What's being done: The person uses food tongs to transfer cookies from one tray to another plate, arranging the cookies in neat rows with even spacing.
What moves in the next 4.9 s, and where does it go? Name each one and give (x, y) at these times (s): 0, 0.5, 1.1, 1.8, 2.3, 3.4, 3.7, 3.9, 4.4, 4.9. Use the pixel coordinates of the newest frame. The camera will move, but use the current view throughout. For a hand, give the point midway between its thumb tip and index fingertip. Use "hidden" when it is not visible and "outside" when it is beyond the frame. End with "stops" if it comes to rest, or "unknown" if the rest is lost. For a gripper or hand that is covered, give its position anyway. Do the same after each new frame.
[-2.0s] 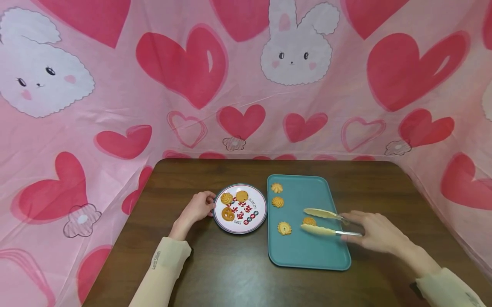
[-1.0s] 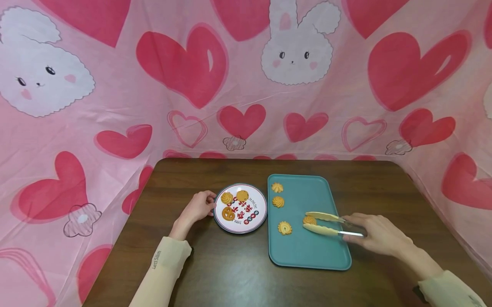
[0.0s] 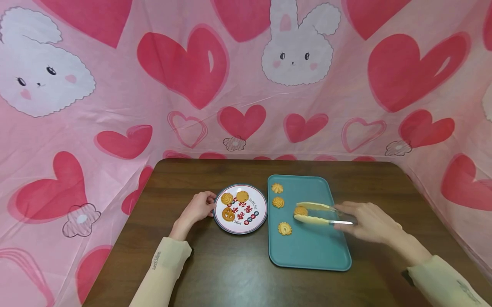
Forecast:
yellow-tipped metal tongs: (325, 214) (310, 206) (290, 202) (268, 205) (263, 207) (261, 207) (261, 207) (261, 207) (262, 205) (277, 196)
round golden ridged cookie: (301, 211) (286, 205) (267, 202) (249, 207) (244, 209) stops
right hand: (335, 221) (320, 212) (297, 206) (276, 207) (270, 208) (267, 208) (267, 208) (267, 208) (268, 207) (283, 199)

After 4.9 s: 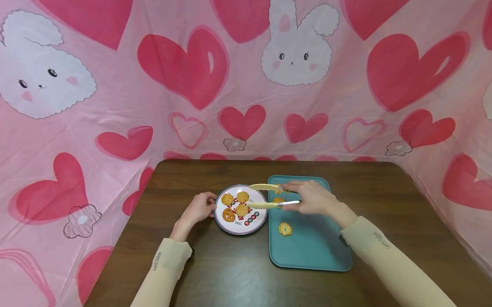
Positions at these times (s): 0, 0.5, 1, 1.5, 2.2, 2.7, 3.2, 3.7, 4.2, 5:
yellow-tipped metal tongs: (277, 196) (295, 195) (303, 203) (303, 204) (304, 205) (304, 203) (303, 202) (297, 200) (288, 199) (279, 201)
round golden ridged cookie: (278, 201) (278, 201) (278, 201) (278, 201) (279, 203) (279, 202) (278, 200) (272, 199) (264, 200) (257, 203)
right hand: (283, 199) (301, 199) (310, 206) (310, 208) (311, 208) (312, 208) (310, 206) (305, 204) (296, 202) (286, 204)

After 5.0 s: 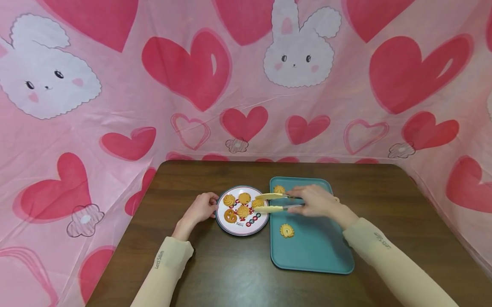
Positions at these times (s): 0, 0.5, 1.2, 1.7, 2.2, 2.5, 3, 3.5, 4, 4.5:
yellow-tipped metal tongs: (281, 202) (280, 203) (280, 202) (280, 202) (283, 200) (292, 192) (304, 189) (305, 191) (302, 191) (301, 192)
right hand: (287, 205) (285, 206) (284, 204) (285, 205) (289, 203) (298, 196) (313, 193) (313, 195) (309, 195) (308, 195)

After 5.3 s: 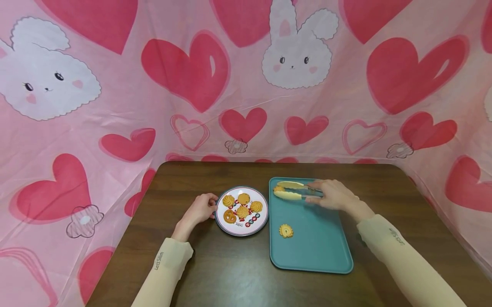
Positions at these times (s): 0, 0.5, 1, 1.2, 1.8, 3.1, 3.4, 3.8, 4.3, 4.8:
yellow-tipped metal tongs: (301, 191) (298, 191) (284, 201) (279, 206) (268, 217) (265, 219) (265, 219) (268, 219) (280, 212) (301, 219)
pale orange swirl cookie: (278, 190) (275, 191) (261, 202) (255, 209) (246, 223) (242, 226) stops
right hand: (308, 195) (306, 196) (291, 205) (286, 210) (276, 221) (271, 222) (271, 222) (274, 221) (287, 215) (309, 222)

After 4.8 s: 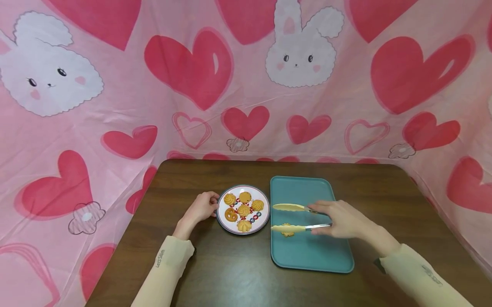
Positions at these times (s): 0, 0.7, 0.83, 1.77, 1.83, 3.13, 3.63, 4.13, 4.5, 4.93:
yellow-tipped metal tongs: (303, 218) (314, 229) (314, 229) (314, 230) (314, 230) (289, 212) (282, 213) stops
yellow flower cookie with dark center: (288, 230) (288, 230) (288, 230) (287, 229) (287, 229) (264, 215) (258, 218) stops
right hand: (310, 222) (321, 234) (321, 235) (322, 234) (322, 234) (296, 217) (289, 216) stops

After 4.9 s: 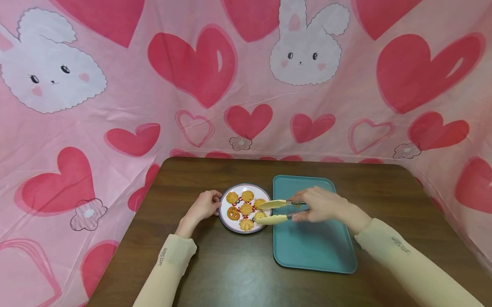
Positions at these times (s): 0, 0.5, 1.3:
yellow-tipped metal tongs: (285, 211) (315, 193) hidden
right hand: (291, 213) (325, 199) unknown

